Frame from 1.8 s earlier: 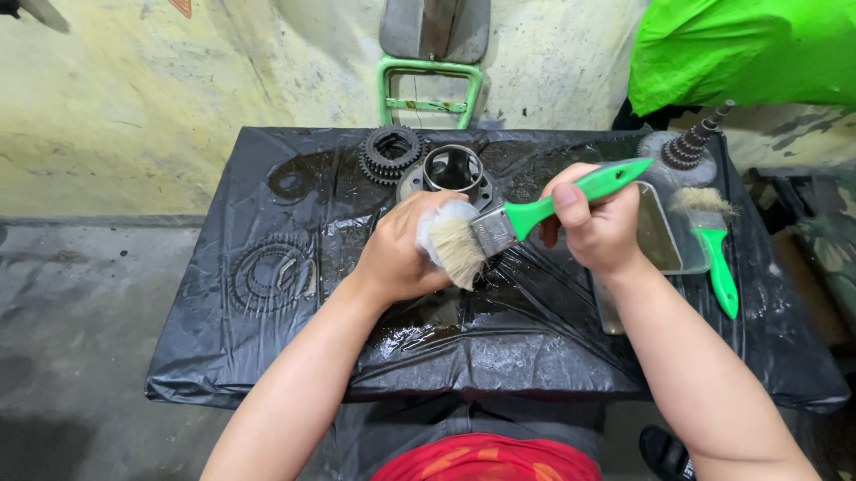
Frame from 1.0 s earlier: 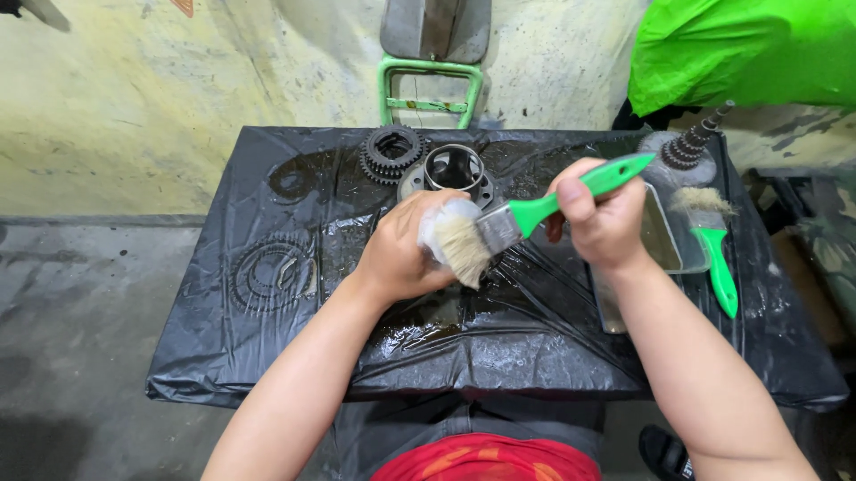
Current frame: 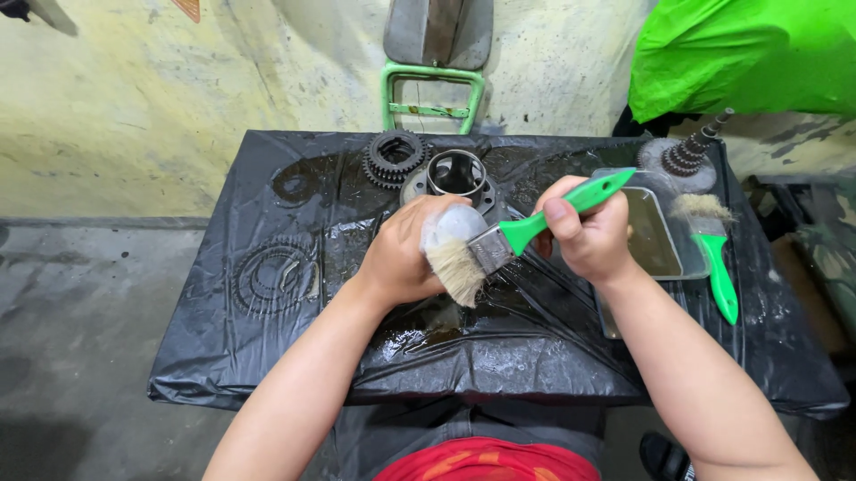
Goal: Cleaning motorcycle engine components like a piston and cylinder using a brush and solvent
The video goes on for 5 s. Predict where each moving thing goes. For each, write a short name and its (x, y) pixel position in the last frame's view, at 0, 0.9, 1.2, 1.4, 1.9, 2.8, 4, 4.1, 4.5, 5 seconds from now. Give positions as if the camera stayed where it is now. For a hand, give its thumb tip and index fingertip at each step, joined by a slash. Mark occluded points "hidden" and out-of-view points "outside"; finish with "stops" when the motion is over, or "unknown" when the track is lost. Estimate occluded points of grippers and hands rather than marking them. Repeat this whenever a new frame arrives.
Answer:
green-handled paintbrush: (526, 230) (524, 232) (519, 237) (513, 246) (514, 244) (543, 201) (535, 205) (532, 207) (540, 201) (543, 200)
left hand: (479, 258)/(463, 204) (476, 254)/(463, 203) (475, 253)/(462, 202) (472, 251)/(462, 202) (472, 248)/(462, 202) (485, 262)/(454, 201) (489, 265)/(454, 211) (493, 268)/(459, 210) (489, 263)/(454, 211) (487, 264)/(454, 211)
right hand: (547, 198)/(536, 223) (548, 195)/(533, 218) (538, 202)/(527, 223) (531, 211)/(520, 228) (531, 207)/(520, 229) (579, 170)/(552, 187) (565, 186)/(541, 202) (565, 181)/(542, 203) (575, 177)/(548, 183) (573, 180)/(548, 195)

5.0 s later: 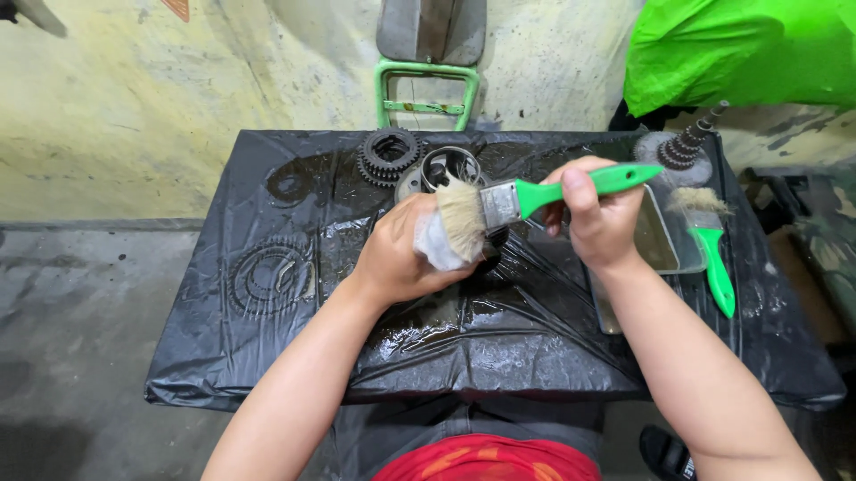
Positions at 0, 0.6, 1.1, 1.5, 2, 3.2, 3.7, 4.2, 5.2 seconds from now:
green-handled paintbrush: (539, 195) (543, 192) (537, 197) (533, 199) (517, 222) (511, 228) (526, 207) (535, 195) (564, 170)
right hand: (569, 175)/(544, 190) (571, 168)/(548, 178) (565, 174)/(541, 187) (562, 176)/(535, 188) (534, 198)/(524, 228) (531, 199)/(512, 215) (555, 174)/(527, 179) (567, 167)/(535, 173) (602, 138)/(563, 148)

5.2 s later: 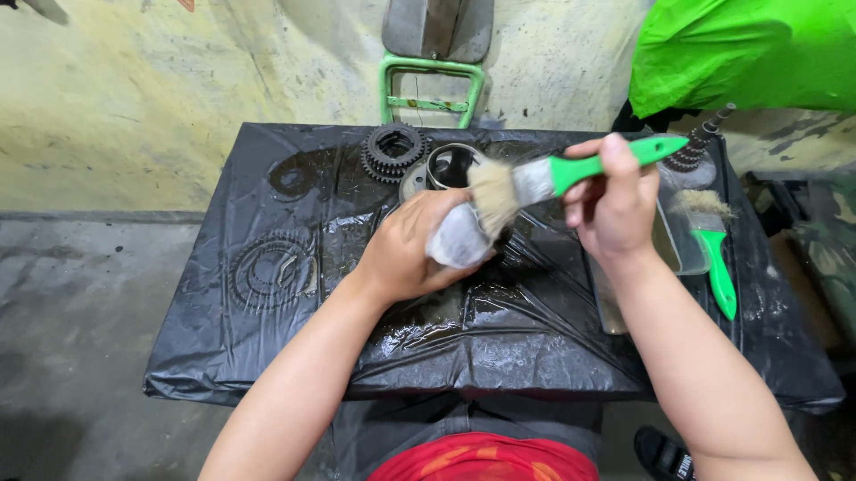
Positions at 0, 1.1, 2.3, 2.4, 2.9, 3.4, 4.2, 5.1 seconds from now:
silver metal piston: (457, 237) (440, 235) (430, 221) (414, 215) (401, 208) (408, 203) (405, 209) (408, 211)
green-handled paintbrush: (572, 171) (599, 151) (558, 167) (562, 164) (531, 188) (500, 224) (529, 200) (504, 227)
left hand: (486, 261)/(467, 195) (469, 227)/(464, 206) (466, 227)/(411, 153) (462, 226)/(394, 142) (339, 174)/(378, 131) (364, 186)/(405, 153) (377, 193)/(405, 165) (384, 204)/(410, 171)
right hand: (612, 140)/(572, 149) (640, 124)/(607, 131) (593, 152)/(565, 152) (602, 148)/(573, 149) (561, 179)/(539, 175) (525, 226)/(502, 218) (561, 191)/(537, 186) (521, 222)/(504, 217)

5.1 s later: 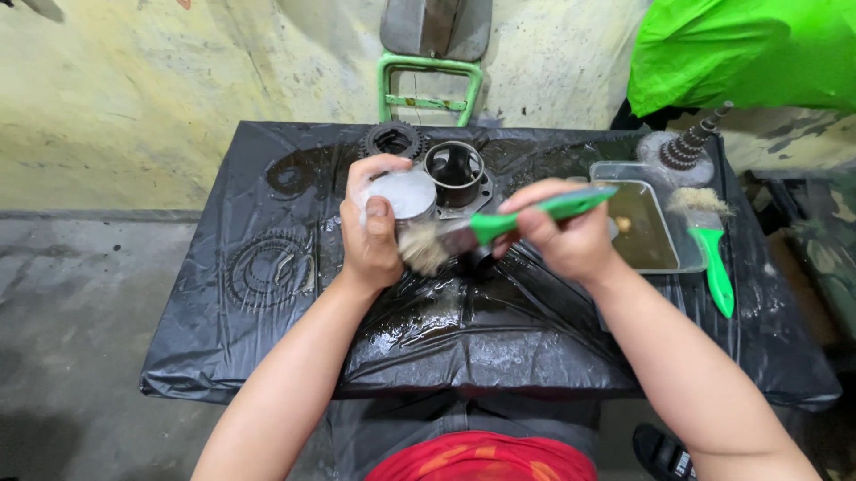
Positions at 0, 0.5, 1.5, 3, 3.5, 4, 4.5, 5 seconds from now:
silver metal piston: (403, 208) (400, 211) (402, 212) (414, 226) (429, 235) (428, 224) (436, 219) (380, 201)
green-handled paintbrush: (499, 224) (530, 195) (534, 185) (543, 199) (541, 197) (534, 191) (521, 223) (517, 196)
left hand: (377, 202)/(404, 168) (372, 202)/(403, 169) (372, 196)/(411, 171) (403, 251)/(433, 185) (474, 291)/(439, 201) (478, 250)/(433, 185) (464, 227)/(442, 184) (382, 205)/(391, 161)
right hand: (516, 219)/(499, 214) (560, 184)/(534, 182) (571, 179)/(544, 175) (575, 171)/(556, 185) (570, 167)/(553, 182) (570, 175)/(547, 179) (541, 200)/(529, 209) (548, 195)/(529, 186)

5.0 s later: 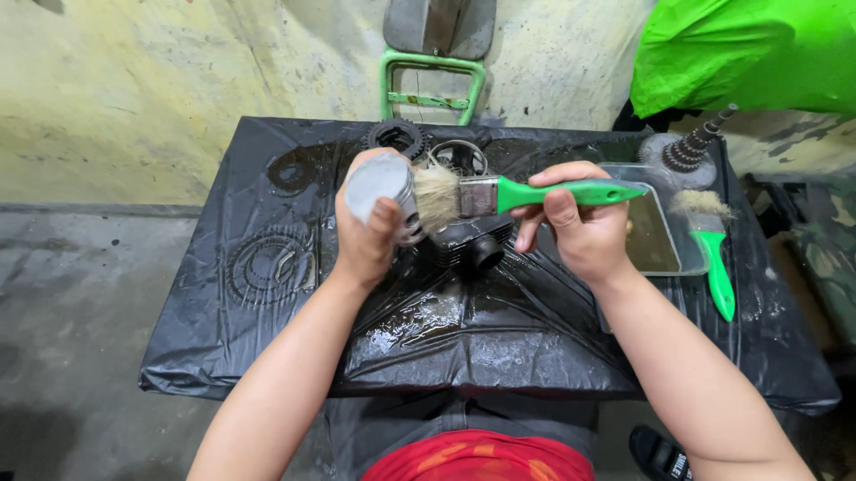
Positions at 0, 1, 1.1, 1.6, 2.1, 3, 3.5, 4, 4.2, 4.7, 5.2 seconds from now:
silver metal piston: (384, 198) (403, 192) (406, 196) (414, 198) (417, 198) (428, 213) (440, 221) (417, 206) (412, 202) (407, 199) (404, 197)
green-handled paintbrush: (522, 195) (516, 207) (523, 201) (531, 192) (540, 187) (556, 178) (613, 150) (660, 141) (650, 151) (658, 143) (650, 133)
left hand: (386, 202)/(395, 158) (338, 184)/(412, 142) (343, 174)/(398, 138) (351, 189)/(413, 152) (359, 193)/(417, 149) (477, 251)/(438, 167) (472, 249)/(444, 172) (463, 230)/(411, 157) (459, 223)/(408, 155) (455, 219)/(407, 153) (450, 217)/(400, 152)
right hand: (553, 194)/(534, 185) (549, 203)/(527, 196) (557, 194)/(534, 188) (567, 185)/(541, 179) (577, 183)/(549, 174) (615, 163)/(569, 165) (648, 124)/(642, 129) (670, 99)/(684, 122) (650, 115)/(671, 136) (665, 105)/(688, 129) (669, 112)/(663, 106)

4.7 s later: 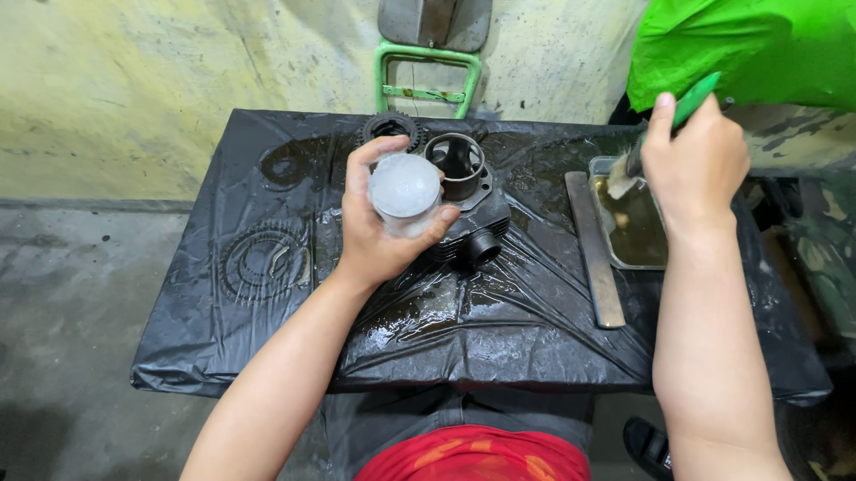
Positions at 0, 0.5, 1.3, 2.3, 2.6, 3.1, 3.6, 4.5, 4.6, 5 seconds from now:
silver metal piston: (405, 192) (402, 190) (402, 191) (413, 194) (413, 193) (403, 189) (410, 196) (387, 174) (383, 171) (376, 166)
green-handled paintbrush: (658, 136) (652, 124) (605, 147) (548, 156) (524, 164) (491, 213) (484, 205) (492, 194) (486, 195) (481, 210)
left hand: (454, 213)/(405, 145) (449, 211)/(398, 144) (447, 210)/(397, 145) (457, 214)/(410, 153) (459, 215)/(418, 152) (448, 218)/(412, 150) (453, 218)/(414, 154) (395, 190)/(384, 130) (387, 178)/(384, 127) (349, 152)/(370, 121)
right hand: (665, 97)/(688, 122) (672, 104)/(665, 97) (638, 171)/(647, 144) (589, 177)/(587, 155) (563, 201)/(553, 167) (538, 264)/(518, 235) (510, 220)/(496, 202) (518, 213)/(508, 192) (511, 219)/(503, 194) (502, 227)/(496, 205)

